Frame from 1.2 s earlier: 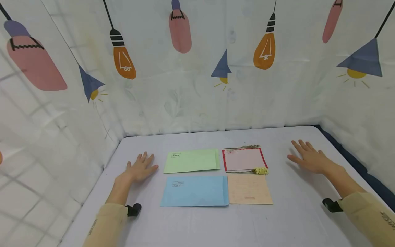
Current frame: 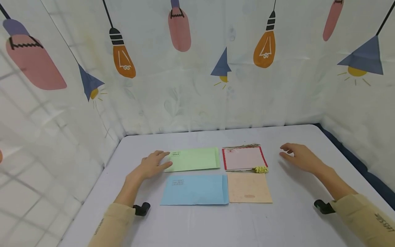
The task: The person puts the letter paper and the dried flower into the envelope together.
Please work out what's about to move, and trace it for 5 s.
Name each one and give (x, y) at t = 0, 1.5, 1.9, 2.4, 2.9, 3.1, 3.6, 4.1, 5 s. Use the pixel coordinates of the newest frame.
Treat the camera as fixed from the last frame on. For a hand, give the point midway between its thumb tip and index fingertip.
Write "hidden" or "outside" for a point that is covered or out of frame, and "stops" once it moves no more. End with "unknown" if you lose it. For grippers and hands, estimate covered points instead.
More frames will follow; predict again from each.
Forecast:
left hand: (163, 158) (197, 171) (206, 180) (209, 189) (209, 193) (209, 190) (209, 189) (203, 190) (200, 191)
right hand: (276, 153) (253, 162) (239, 168) (225, 176) (219, 181) (217, 182) (213, 185) (214, 184) (234, 180)

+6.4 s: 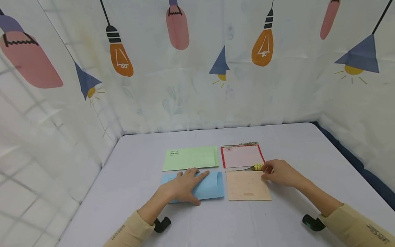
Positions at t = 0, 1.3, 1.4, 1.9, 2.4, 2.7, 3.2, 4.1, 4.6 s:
beige letter paper: (248, 186) (245, 186) (245, 185) (246, 182) (247, 176) (242, 175) (238, 179) (237, 186) (232, 185)
right hand: (258, 178) (257, 175) (256, 173) (256, 169) (259, 163) (256, 163) (251, 168) (250, 175) (245, 173)

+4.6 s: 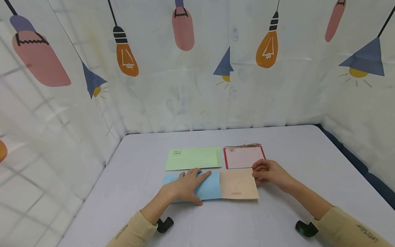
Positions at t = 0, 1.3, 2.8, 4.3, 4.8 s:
beige letter paper: (236, 185) (230, 184) (227, 184) (224, 185) (223, 185)
right hand: (248, 173) (243, 174) (240, 174) (226, 178) (224, 177)

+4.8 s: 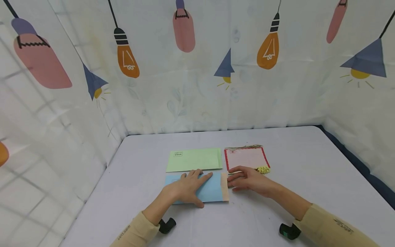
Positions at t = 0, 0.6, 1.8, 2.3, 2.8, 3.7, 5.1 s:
yellow dried flower: (259, 169) (259, 169) (259, 169) (259, 169) (256, 171) (259, 175) (246, 182)
right hand: (225, 179) (221, 180) (252, 172) (258, 168) (259, 171) (263, 176) (250, 180)

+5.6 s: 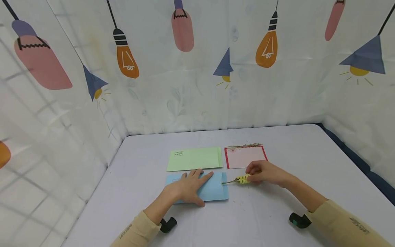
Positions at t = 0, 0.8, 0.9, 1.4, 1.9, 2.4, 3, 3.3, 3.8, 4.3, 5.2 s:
yellow dried flower: (238, 180) (228, 184) (227, 184) (226, 184) (225, 185) (224, 183) hidden hidden hidden hidden hidden
left hand: (204, 191) (204, 191) (204, 191) (204, 191) (204, 191) (204, 190) (204, 191) (204, 191) (205, 185) (207, 169) (202, 160)
right hand: (243, 179) (230, 183) (228, 184) (225, 184) (222, 182) (223, 182) (219, 183) (220, 184) (225, 177) (222, 165) (213, 155)

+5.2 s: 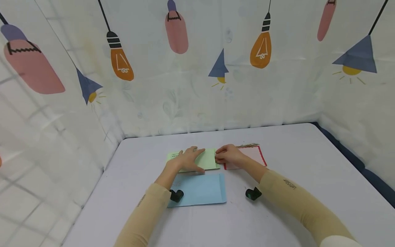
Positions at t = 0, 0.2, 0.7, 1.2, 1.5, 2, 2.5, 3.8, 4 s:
right hand: (210, 156) (209, 156) (209, 157) (209, 158) (214, 158) (233, 158) (250, 150) (254, 153) (255, 154)

